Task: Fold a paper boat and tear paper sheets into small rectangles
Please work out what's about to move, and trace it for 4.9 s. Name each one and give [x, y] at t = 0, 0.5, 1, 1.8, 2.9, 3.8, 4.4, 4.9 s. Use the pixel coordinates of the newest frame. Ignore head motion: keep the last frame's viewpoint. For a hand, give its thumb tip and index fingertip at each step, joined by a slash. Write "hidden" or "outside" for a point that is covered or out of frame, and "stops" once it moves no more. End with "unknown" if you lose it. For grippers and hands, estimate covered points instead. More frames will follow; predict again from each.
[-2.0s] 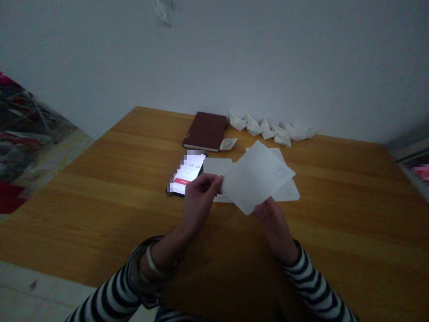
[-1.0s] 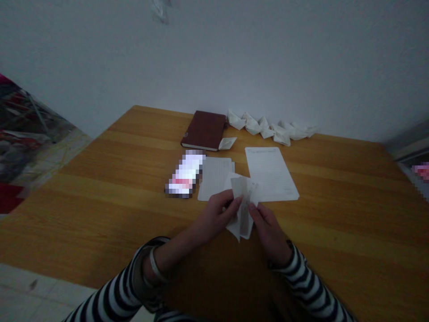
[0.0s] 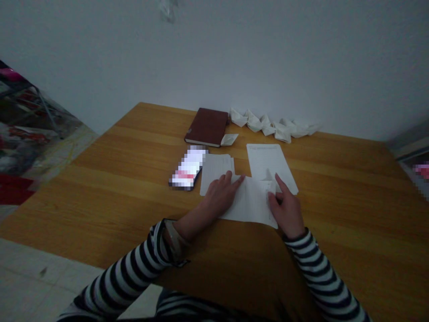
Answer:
white lined paper sheet: [245, 200] [245, 200] [245, 200] [238, 204] [236, 205] [222, 197] [218, 199] [218, 194]
small white paper rectangle: hidden hidden hidden [260, 205] [302, 222] [225, 200] [225, 203] [224, 196]
left hand: [232, 187]/[243, 176] [232, 187]/[243, 175] [232, 187]/[243, 176] [232, 188]/[243, 176] [231, 188]/[241, 174] [219, 173]/[215, 163] [220, 186]/[220, 165] [219, 178]/[218, 169]
right hand: [269, 193]/[277, 175] [269, 198]/[273, 178] [271, 199]/[276, 180] [268, 208]/[276, 193] [311, 229]/[326, 211] [235, 206]/[237, 183] [234, 200]/[235, 187] [234, 200]/[235, 185]

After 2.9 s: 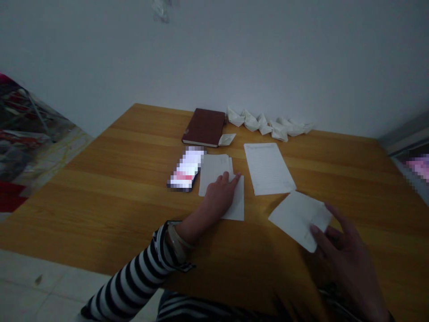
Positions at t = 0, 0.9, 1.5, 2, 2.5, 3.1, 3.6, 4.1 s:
white lined paper sheet: [235, 204] [222, 197] [217, 199] [217, 194] [217, 178] [226, 170] hidden hidden
small white paper rectangle: [300, 219] [225, 199] [224, 202] [224, 194] [220, 177] [228, 168] [228, 164] [228, 164]
left hand: [230, 187]/[240, 174] [218, 173]/[214, 163] [219, 186]/[219, 165] [217, 178]/[217, 169] [226, 184]/[223, 165] [242, 193]/[243, 173] [243, 194]/[248, 183] [242, 191]/[248, 183]
right hand: [309, 226]/[323, 207] [234, 205]/[236, 183] [233, 199]/[234, 186] [233, 199]/[234, 185] [258, 192]/[263, 175] [258, 192]/[262, 178] [255, 190]/[260, 179] [254, 187]/[258, 179]

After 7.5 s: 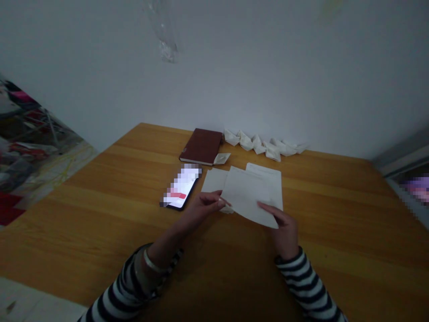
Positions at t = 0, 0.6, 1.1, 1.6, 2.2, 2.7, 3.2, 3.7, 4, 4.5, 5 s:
white lined paper sheet: [251, 196] [240, 204] [246, 212] [244, 212] [245, 212] [243, 215] [245, 214] [245, 214] [245, 214] [246, 216] [247, 218]
left hand: [225, 201]/[227, 208] [226, 203]/[230, 194] [231, 200]/[236, 194] [225, 196]/[232, 198] [226, 197]/[228, 211] [223, 195]/[230, 202] [223, 195]/[223, 212] [223, 195]/[222, 213] [223, 197]/[222, 213] [224, 198]/[222, 214] [224, 200]/[228, 211]
right hand: [263, 214]/[260, 204] [256, 217]/[253, 210] [258, 216]/[257, 216] [258, 213]/[254, 213] [260, 213]/[257, 217] [258, 215]/[259, 226] [259, 216]/[264, 225] [261, 215]/[268, 222] [260, 216]/[268, 223] [261, 214]/[264, 205] [265, 214]/[273, 200]

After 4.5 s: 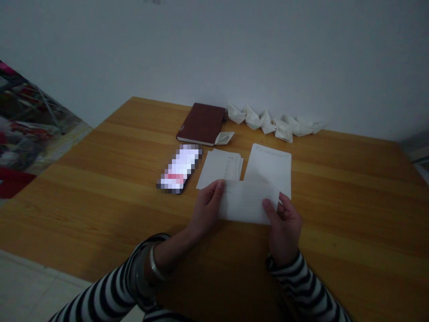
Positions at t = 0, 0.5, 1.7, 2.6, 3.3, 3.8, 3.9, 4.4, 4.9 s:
white lined paper sheet: [249, 202] [250, 204] [244, 209] [242, 214] [245, 210] [238, 210] [237, 209] [240, 212] [238, 220]
left hand: [225, 183]/[222, 200] [225, 184]/[229, 197] [230, 188]/[236, 184] [224, 195]/[232, 190] [224, 193]/[234, 188] [224, 187]/[231, 182] [223, 186]/[230, 182] [231, 195]/[236, 191] [235, 203]/[240, 199]
right hand: [266, 201]/[269, 191] [272, 201]/[280, 186] [266, 199]/[263, 193] [270, 201]/[267, 198] [268, 201]/[267, 190] [264, 203]/[260, 194] [262, 203]/[258, 192] [264, 202]/[257, 193] [259, 205]/[254, 197]

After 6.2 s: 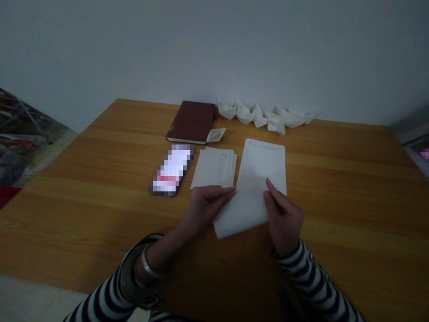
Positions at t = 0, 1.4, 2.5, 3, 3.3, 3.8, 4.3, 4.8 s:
white lined paper sheet: [242, 210] [244, 209] [243, 187] [255, 196] [253, 249] [237, 268] [244, 266] [244, 258]
left hand: [232, 195]/[238, 191] [233, 197]/[238, 190] [220, 185]/[221, 175] [242, 204]/[227, 172] [216, 176]/[226, 174] [239, 237]/[241, 238] [229, 230]/[227, 234] [240, 219]/[240, 221]
right hand: [267, 195]/[267, 181] [267, 194]/[266, 181] [255, 198]/[248, 198] [274, 190]/[271, 194] [256, 215]/[259, 223] [234, 234]/[244, 244] [244, 232]/[246, 241] [246, 224]/[248, 232]

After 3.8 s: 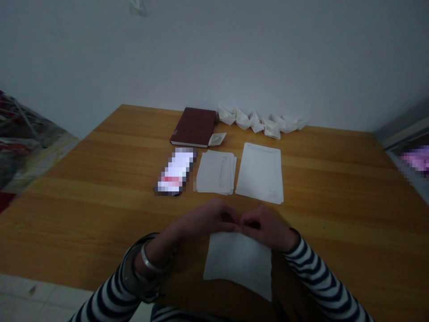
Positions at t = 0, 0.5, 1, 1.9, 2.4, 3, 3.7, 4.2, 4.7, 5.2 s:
white lined paper sheet: [239, 260] [246, 257] [246, 251] [238, 207] [247, 212] [243, 188] [242, 232] [238, 206] [236, 206] [248, 202]
left hand: [240, 232]/[242, 233] [232, 224]/[229, 229] [242, 214]/[242, 217] [227, 195]/[227, 199] [238, 209]/[242, 206] [243, 218]/[251, 215] [236, 208]/[235, 209] [223, 189]/[221, 191] [228, 201]/[230, 202] [231, 210]/[236, 210]
right hand: [236, 229]/[245, 239] [245, 227]/[247, 236] [247, 220]/[249, 228] [265, 194]/[260, 190] [257, 205]/[254, 205] [251, 199]/[248, 197] [246, 212]/[240, 212] [263, 199]/[259, 199] [250, 209]/[242, 204] [253, 209]/[249, 210]

